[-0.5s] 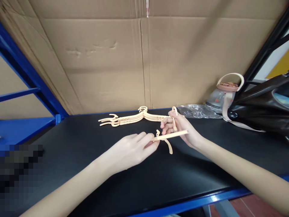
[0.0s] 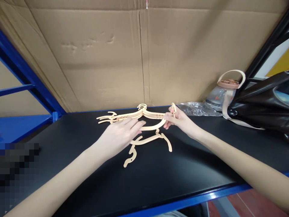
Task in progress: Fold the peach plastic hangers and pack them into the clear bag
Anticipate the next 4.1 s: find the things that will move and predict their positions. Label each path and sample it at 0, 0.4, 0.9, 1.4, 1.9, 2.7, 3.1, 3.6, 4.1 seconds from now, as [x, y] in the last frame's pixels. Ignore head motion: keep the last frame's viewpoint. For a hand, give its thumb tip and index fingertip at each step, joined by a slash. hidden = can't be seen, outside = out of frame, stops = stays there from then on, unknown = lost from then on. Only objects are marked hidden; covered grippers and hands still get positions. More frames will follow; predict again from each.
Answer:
peach plastic hanger hook: [174, 110] [167, 123] [165, 118] [170, 112] [168, 119] [167, 123] [166, 122] [165, 124] [162, 125]
peach plastic hanger arm: [148, 128] [132, 131] [129, 128] [131, 127] [130, 133] [132, 131] [132, 128] [133, 128] [132, 131]
left hand: [138, 129]/[142, 124] [151, 138]/[152, 135] [146, 133]/[144, 134] [146, 133]/[146, 133] [145, 136]/[145, 136] [145, 135]/[146, 136] [145, 135]/[148, 135] [144, 137]/[148, 136] [144, 138]/[148, 139]
right hand: [163, 116]/[171, 115] [154, 130]/[162, 126] [164, 128]/[165, 123] [162, 121]/[170, 119] [161, 130]/[167, 123] [157, 133]/[160, 130] [157, 131]/[160, 129] [156, 133]/[162, 130] [154, 135]/[159, 132]

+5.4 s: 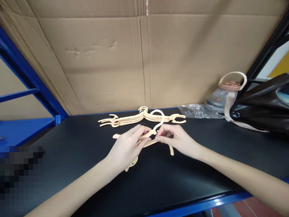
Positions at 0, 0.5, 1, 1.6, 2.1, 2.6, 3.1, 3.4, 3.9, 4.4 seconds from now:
peach plastic hanger hook: [160, 118] [141, 107] [137, 109] [137, 111] [135, 111] [133, 115] [132, 114] [137, 113] [136, 109] [145, 117]
peach plastic hanger arm: [135, 137] [123, 133] [129, 132] [135, 137] [129, 134] [122, 137] [121, 140] [127, 136] [127, 133] [132, 137]
peach plastic hanger arm: [149, 143] [149, 143] [149, 143] [149, 143] [149, 143] [149, 143] [149, 143] [145, 147] [155, 133] [157, 135]
peach notched hanger end piece: [170, 146] [170, 146] [167, 143] [167, 125] [161, 132] [162, 131] [161, 130] [166, 130] stops
left hand: [148, 137]/[151, 135] [137, 128]/[139, 123] [139, 129]/[142, 119] [143, 125]/[146, 127] [137, 123]/[141, 124] [135, 123]/[137, 125] [134, 122]/[137, 123] [140, 125]/[141, 127] [137, 121]/[140, 124] [144, 127]/[147, 132]
right hand: [155, 140]/[158, 141] [165, 127]/[163, 128] [163, 146]/[163, 142] [163, 130]/[164, 126] [161, 130]/[158, 131] [161, 129]/[158, 130] [156, 132]/[154, 128] [148, 151]/[144, 143] [156, 137]/[154, 134] [156, 138]/[153, 139]

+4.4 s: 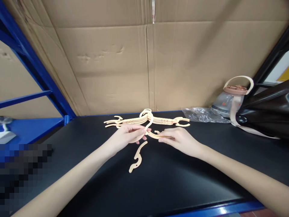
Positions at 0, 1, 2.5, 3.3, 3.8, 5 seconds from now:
peach plastic hanger hook: [149, 119] [149, 120] [158, 126] [155, 119] [135, 114] [133, 116]
peach plastic hanger arm: [136, 138] [139, 143] [135, 144] [144, 144] [129, 144] [124, 136]
peach plastic hanger arm: [161, 137] [164, 138] [167, 145] [167, 141] [156, 123] [148, 136]
peach notched hanger end piece: [159, 132] [159, 132] [159, 132] [159, 132] [159, 132] [173, 125]
left hand: [148, 129]/[151, 134] [149, 129]/[152, 131] [157, 139]/[158, 144] [155, 135]/[159, 133] [140, 124]/[141, 124] [139, 126]/[137, 128]
right hand: [159, 140]/[156, 141] [161, 140]/[154, 132] [157, 149]/[160, 150] [156, 143]/[160, 138] [176, 113]/[171, 121] [167, 128]/[165, 126]

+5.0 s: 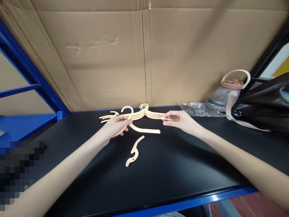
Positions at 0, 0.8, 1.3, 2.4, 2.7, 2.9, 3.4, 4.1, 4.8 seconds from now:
peach plastic hanger hook: [130, 110] [133, 111] [128, 108] [109, 123] [109, 123] [109, 123] [113, 125] [110, 118] [153, 75]
peach plastic hanger arm: [120, 131] [122, 131] [113, 134] [101, 141] [101, 141] [103, 140] [103, 141] [104, 140] [135, 101]
peach plastic hanger arm: [144, 130] [148, 135] [147, 134] [134, 135] [134, 136] [134, 136] [136, 139] [136, 135] [164, 104]
peach notched hanger end piece: [170, 119] [166, 131] [164, 131] [162, 132] [160, 134] [160, 135] [159, 138] [160, 135] [185, 113]
left hand: [136, 121]/[133, 123] [138, 124]/[134, 125] [146, 132]/[145, 129] [148, 134]/[148, 138] [148, 135]/[149, 139] [149, 137]/[149, 140] [150, 139]/[150, 143] [150, 137]/[152, 136] [130, 111]/[125, 101]
right hand: [163, 123]/[162, 120] [159, 139]/[162, 138] [157, 136]/[160, 137] [159, 132]/[159, 135] [158, 135]/[160, 138] [158, 136]/[161, 140] [157, 138]/[163, 143] [157, 137]/[156, 138] [177, 111]/[179, 116]

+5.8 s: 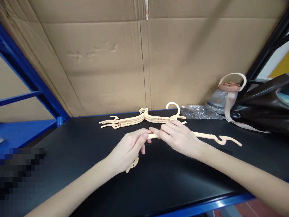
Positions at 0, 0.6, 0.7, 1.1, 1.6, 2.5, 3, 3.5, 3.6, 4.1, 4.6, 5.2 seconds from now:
peach plastic hanger hook: [175, 107] [178, 104] [177, 105] [177, 105] [176, 106] [180, 103] [178, 105] [178, 105] [178, 105] [178, 106] [179, 108] [178, 119]
peach plastic hanger arm: [159, 134] [159, 131] [159, 132] [159, 132] [159, 134] [160, 130] [160, 132] [160, 133] [160, 133] [157, 136] [160, 135] [161, 141]
peach plastic hanger arm: [199, 134] [198, 130] [197, 130] [198, 130] [197, 132] [195, 129] [192, 130] [196, 132] [195, 131] [193, 136] stops
peach notched hanger end piece: [228, 140] [220, 135] [220, 134] [220, 134] [219, 135] [213, 131] [207, 130] [220, 136] [219, 136] [213, 139] [210, 135] [205, 125]
peach notched hanger end piece: [135, 161] [139, 156] [139, 151] [139, 118] [138, 120] [133, 128] [134, 128] [134, 127] [133, 127] [135, 128] [134, 131] [137, 133]
left hand: [147, 132]/[151, 138] [137, 169]/[128, 167] [135, 161]/[130, 164] [142, 127]/[141, 130] [143, 128]/[143, 131] [144, 132]/[142, 135] [142, 134]/[142, 135] [146, 134]/[143, 137] [147, 135]/[143, 138] [150, 135]/[149, 140] [149, 135]/[144, 138] [152, 140]/[148, 143]
right hand: [163, 134]/[152, 129] [161, 132]/[154, 128] [160, 133]/[154, 128] [161, 133]/[155, 128] [160, 136]/[153, 131] [163, 132]/[156, 130] [161, 134]/[155, 132] [161, 136]/[157, 133] [161, 136]/[156, 134] [158, 139]/[154, 137] [159, 139]/[154, 139] [157, 143]/[157, 142]

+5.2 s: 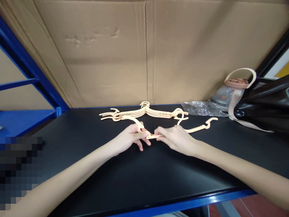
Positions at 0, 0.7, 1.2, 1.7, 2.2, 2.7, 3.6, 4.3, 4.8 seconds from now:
peach plastic hanger hook: [181, 114] [187, 116] [184, 114] [191, 115] [184, 114] [184, 112] [193, 116] [186, 121] [188, 118]
peach plastic hanger arm: [162, 136] [164, 134] [164, 136] [165, 135] [164, 137] [165, 137] [167, 136] stops
peach plastic hanger arm: [194, 130] [196, 128] [192, 126] [199, 130] [193, 125] [193, 124] [201, 130] [197, 134] [202, 137]
peach notched hanger end piece: [210, 121] [213, 121] [205, 117] [217, 124] [204, 117] [203, 116] [213, 121] [207, 121] [223, 131]
peach notched hanger end piece: [139, 125] [137, 123] [139, 129] [138, 125] [141, 128] [143, 129] [136, 121] [139, 119] [139, 124]
left hand: [154, 133]/[149, 137] [149, 127]/[145, 131] [154, 136]/[148, 140] [150, 133]/[146, 135] [152, 137]/[150, 139] [153, 139]/[151, 141] [149, 128]/[146, 134] [147, 127]/[146, 132] [149, 125]/[153, 130]
right hand: [158, 137]/[157, 136] [160, 135]/[160, 135] [156, 140]/[161, 140] [157, 139]/[162, 137] [156, 145]/[160, 142] [158, 146]/[162, 143] [156, 142]/[163, 139] [154, 138]/[163, 140] [154, 142]/[162, 140]

